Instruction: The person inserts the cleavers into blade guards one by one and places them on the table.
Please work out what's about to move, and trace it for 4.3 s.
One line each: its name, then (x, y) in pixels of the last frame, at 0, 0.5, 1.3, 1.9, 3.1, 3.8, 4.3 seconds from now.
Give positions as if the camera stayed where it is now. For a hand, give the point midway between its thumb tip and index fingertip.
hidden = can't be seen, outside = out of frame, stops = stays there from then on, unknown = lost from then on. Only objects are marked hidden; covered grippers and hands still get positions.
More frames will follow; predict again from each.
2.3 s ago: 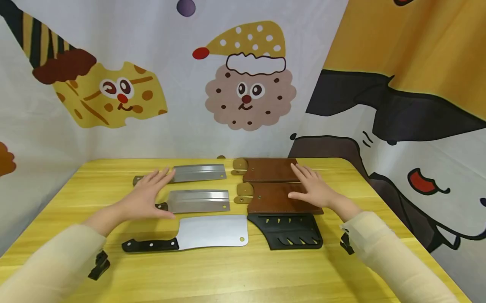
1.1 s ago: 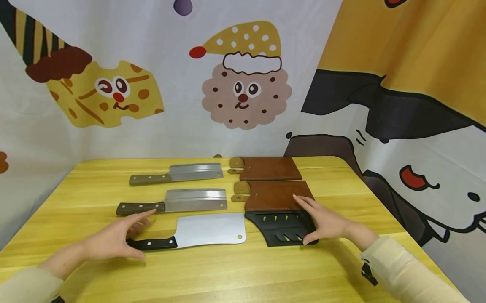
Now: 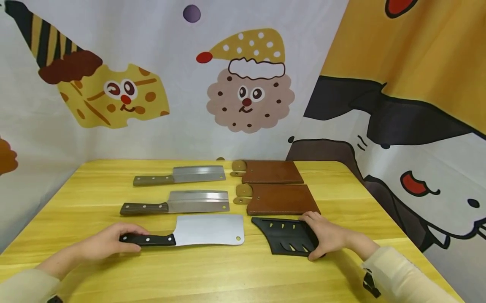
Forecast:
cleaver with black handle: (191, 232) (191, 213) (194, 210) (195, 212) (212, 211) (222, 212) (235, 216)
black slotted blade guard: (288, 237) (290, 215) (288, 210) (287, 212) (277, 213) (272, 212) (258, 214)
left hand: (145, 242) (143, 226) (147, 221) (147, 222) (166, 219) (182, 217) (197, 222)
right hand: (303, 239) (304, 221) (302, 214) (302, 215) (293, 215) (285, 215) (274, 216)

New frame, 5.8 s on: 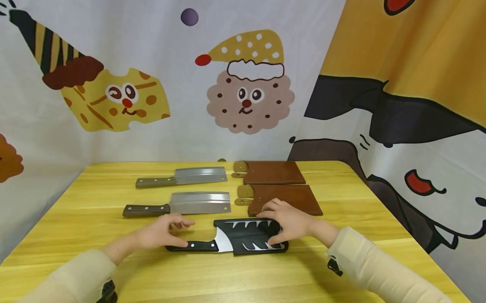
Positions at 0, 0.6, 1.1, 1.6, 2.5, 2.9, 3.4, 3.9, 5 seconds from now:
cleaver with dark wooden handle: (183, 205) (183, 205) (183, 205) (184, 201) (183, 200) (186, 197) (191, 196) (194, 198) (205, 198)
brown leather blade sheath: (279, 195) (279, 195) (279, 195) (276, 193) (278, 196) (281, 197) (283, 197) (278, 199) (269, 198)
left hand: (192, 234) (169, 200) (156, 203) (154, 214) (152, 215) (154, 208) (159, 207) (162, 208) (174, 206)
right hand: (263, 229) (282, 195) unknown

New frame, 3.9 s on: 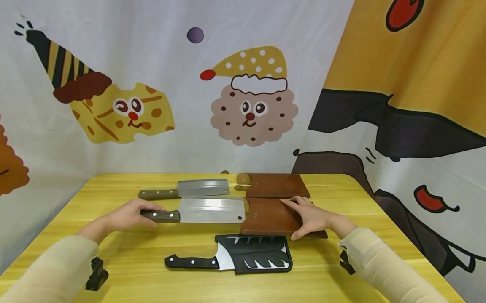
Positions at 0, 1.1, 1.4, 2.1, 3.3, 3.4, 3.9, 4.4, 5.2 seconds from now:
cleaver with dark wooden handle: (194, 212) (206, 211) (210, 210) (220, 208) (225, 208) (225, 208) (215, 213) (213, 214) (211, 217)
brown leather blade sheath: (278, 217) (270, 215) (268, 214) (265, 211) (258, 210) (257, 211) (249, 212) (247, 213) (244, 216)
left hand: (164, 220) (175, 219) (180, 217) (191, 215) (204, 217) (204, 217) (210, 218) stops
right hand: (287, 219) (280, 216) (277, 214) (275, 212) (267, 211) (266, 212) (259, 212) (257, 214) (254, 216)

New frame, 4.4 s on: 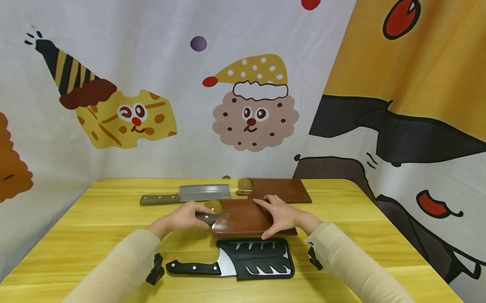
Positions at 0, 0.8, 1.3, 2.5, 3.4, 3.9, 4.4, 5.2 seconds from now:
left hand: (213, 223) (211, 224) (203, 210) (173, 192) (169, 198) (170, 199) (169, 197) (166, 192)
right hand: (258, 218) (255, 220) (259, 208) (282, 182) (283, 192) stops

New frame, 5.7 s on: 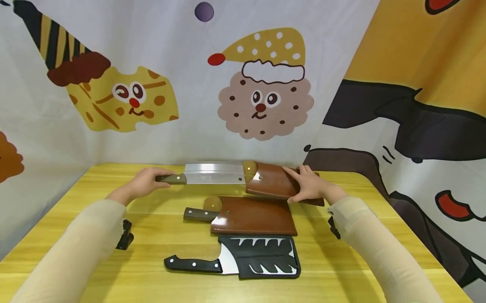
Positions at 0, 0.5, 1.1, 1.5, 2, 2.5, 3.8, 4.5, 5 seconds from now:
cleaver with olive wooden handle: (198, 175) (203, 174) (214, 176) (218, 177) (227, 177) (229, 177) (224, 178) (215, 177) (212, 182)
brown leather blade sheath: (279, 182) (277, 182) (274, 182) (271, 182) (265, 181) (260, 181) (254, 183) (248, 180) (245, 183)
left hand: (173, 180) (178, 179) (189, 181) (194, 181) (204, 182) (209, 181) (211, 184) stops
right hand: (287, 185) (285, 185) (282, 185) (279, 184) (273, 184) (268, 183) (261, 185) (255, 182) (251, 185)

